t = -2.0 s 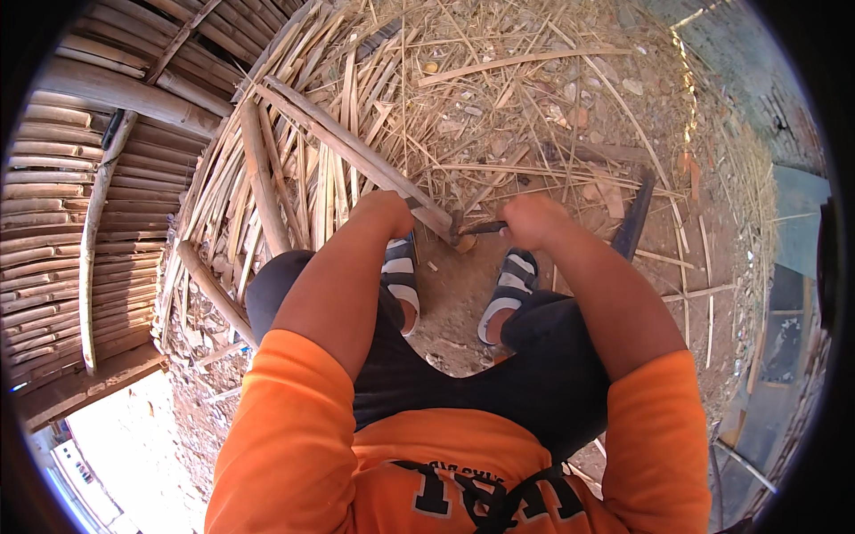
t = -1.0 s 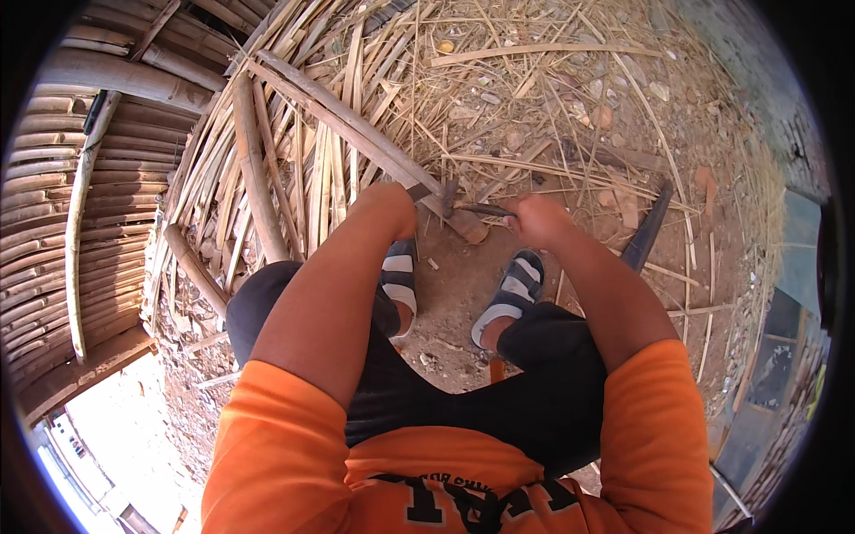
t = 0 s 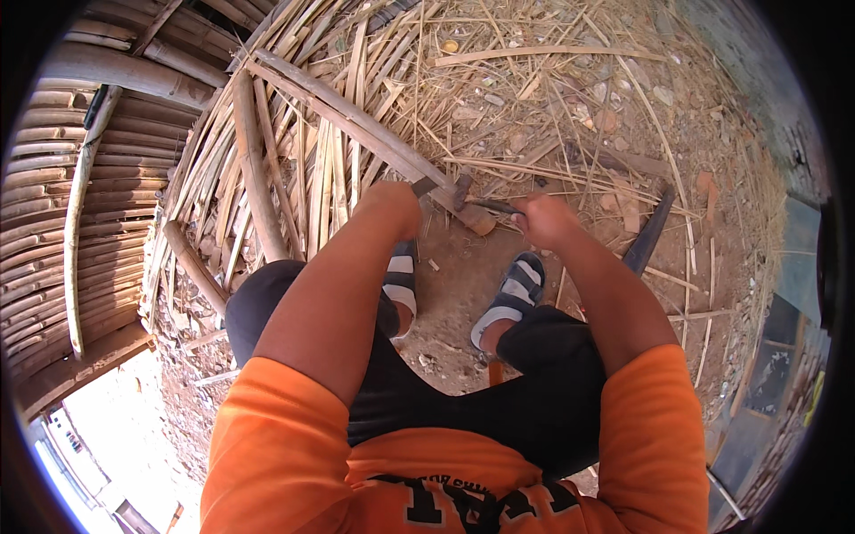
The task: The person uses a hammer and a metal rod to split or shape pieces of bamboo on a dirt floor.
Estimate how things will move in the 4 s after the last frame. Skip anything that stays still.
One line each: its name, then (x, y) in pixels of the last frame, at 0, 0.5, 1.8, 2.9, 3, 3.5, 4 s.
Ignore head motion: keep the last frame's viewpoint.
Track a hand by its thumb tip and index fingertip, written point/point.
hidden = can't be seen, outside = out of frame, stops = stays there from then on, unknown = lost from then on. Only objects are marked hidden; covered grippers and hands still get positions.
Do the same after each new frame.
hammer with dark handle: (486, 204) (493, 210) (474, 249) (474, 209) (524, 155) (508, 208) (492, 195)
left hand: (398, 221)/(396, 215) (388, 221)/(386, 220) (391, 233)/(392, 226) (391, 239)/(393, 231) stops
right hand: (517, 219)/(513, 208) (530, 219)/(524, 206) (509, 236)/(510, 228) (506, 227)/(507, 214) (534, 193)/(537, 181) (537, 216)/(545, 207) (514, 219)/(526, 213)

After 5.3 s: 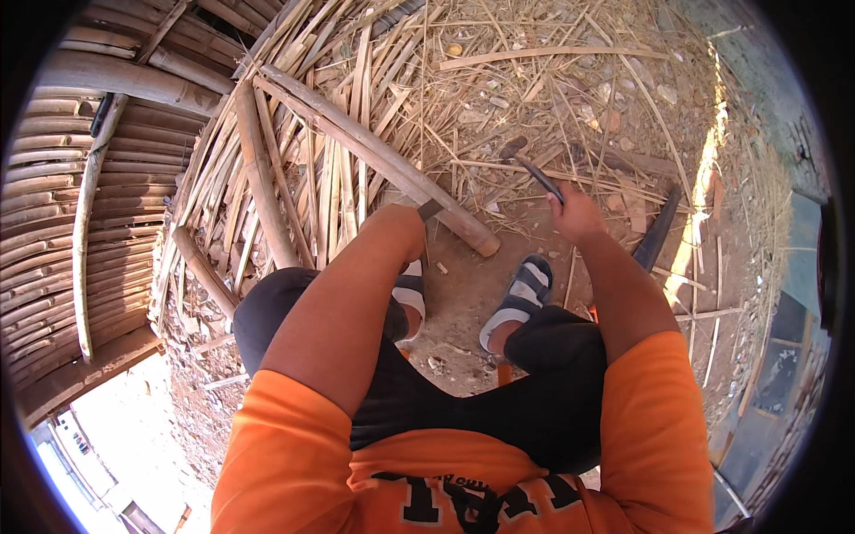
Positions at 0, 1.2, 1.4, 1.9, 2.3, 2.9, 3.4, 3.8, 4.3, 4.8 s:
hammer with dark handle: (533, 170) (489, 191) (495, 218) (486, 196) (540, 181) (489, 254) (481, 283) (540, 172) (554, 154) (526, 165)
right hand: (545, 199)/(556, 200) (512, 210)/(527, 210) (527, 232)/(539, 229) (512, 219)/(527, 218) (558, 206)/(571, 208) (523, 237)/(535, 232) (513, 273)/(520, 258) (564, 191)/(577, 195) (556, 183)/(569, 190) (535, 198)/(549, 198)

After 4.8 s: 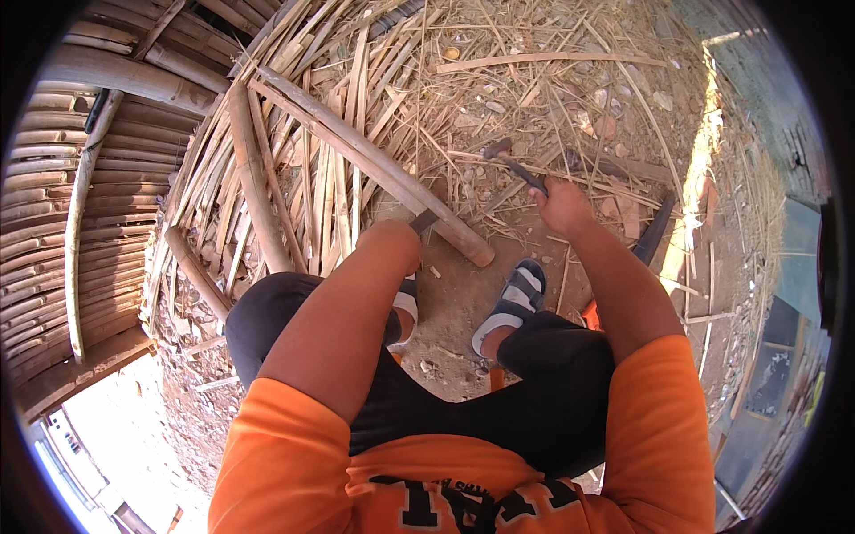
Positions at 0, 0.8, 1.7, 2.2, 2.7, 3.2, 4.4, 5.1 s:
hammer with dark handle: (518, 170) (499, 248) (492, 267) (509, 226) (506, 250) (493, 252) (513, 209) (503, 189)
left hand: (394, 270)/(396, 258) (401, 265)/(399, 263) (433, 270)/(423, 244) (429, 269)/(418, 241) (432, 268)/(422, 246) (434, 273)/(423, 249) (434, 270)/(423, 245) (419, 290)/(413, 258)
right hand: (527, 202)/(541, 202) (529, 248)/(543, 239) (512, 278)/(529, 268) (531, 240)/(542, 231) (531, 248)/(542, 239) (523, 242)/(530, 233) (541, 219)/(550, 221) (473, 219)/(469, 219)

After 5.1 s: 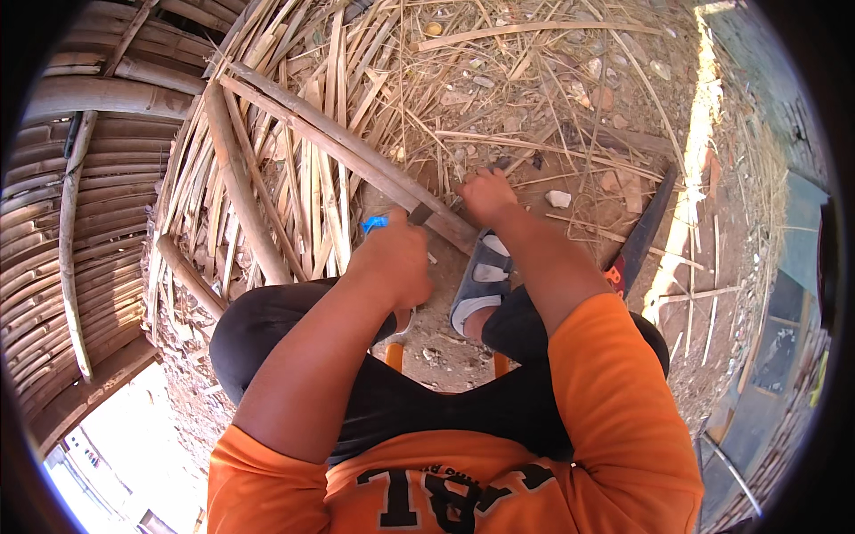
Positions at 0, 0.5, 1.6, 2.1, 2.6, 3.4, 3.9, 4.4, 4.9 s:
right hand: (471, 199)/(467, 199) (468, 199)/(463, 198) (461, 200)/(463, 196) (464, 204)/(462, 200) (466, 204)/(465, 200) (473, 206)/(467, 202) (462, 216)/(463, 216) (466, 206)/(464, 202) (476, 211)/(470, 208)

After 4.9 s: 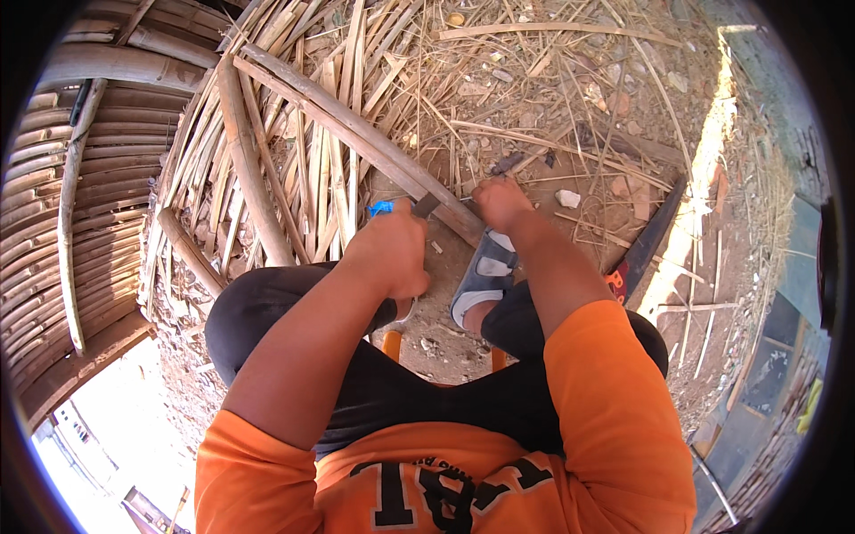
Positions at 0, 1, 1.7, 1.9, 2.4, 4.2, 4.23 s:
right hand: (486, 205)/(479, 201) (475, 188)/(469, 185) (481, 189)/(471, 183) (488, 199)/(479, 192) (472, 211)/(473, 208) (478, 189)/(477, 183) (478, 188)/(477, 182)

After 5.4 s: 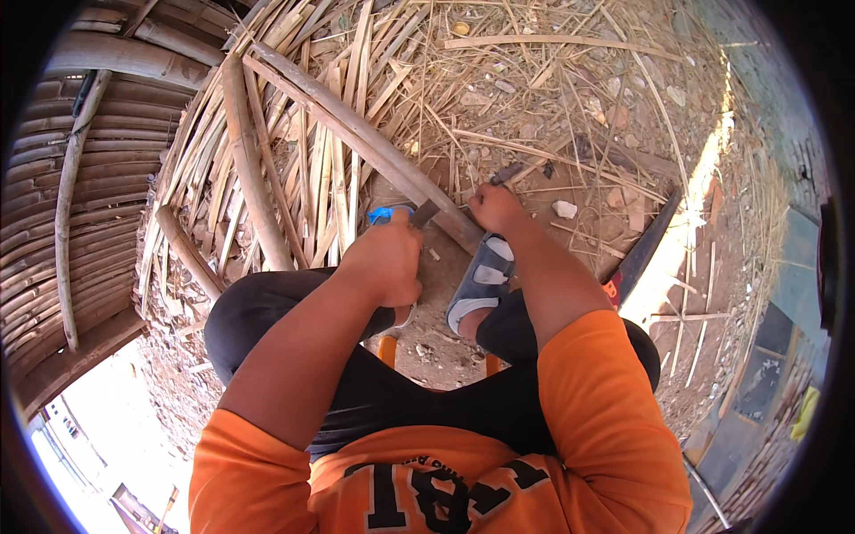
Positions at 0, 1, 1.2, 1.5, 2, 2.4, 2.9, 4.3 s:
hammer with dark handle: (508, 172) (508, 172) (508, 172) (508, 172) (508, 172) (508, 172) (508, 172) (474, 257)
left hand: (405, 286)/(404, 251) (405, 286)/(402, 254) (409, 285)/(405, 252) (409, 285)/(404, 252) (405, 284)/(402, 250) (402, 302)/(402, 255) (404, 293)/(401, 251) (416, 267)/(410, 240)
right hand: (473, 201)/(480, 201) (456, 207)/(465, 199) (465, 200)/(473, 195) (467, 215)/(472, 213) (465, 217)/(469, 217) (476, 208)/(475, 204) (476, 193)/(485, 181) (507, 254)/(507, 239)

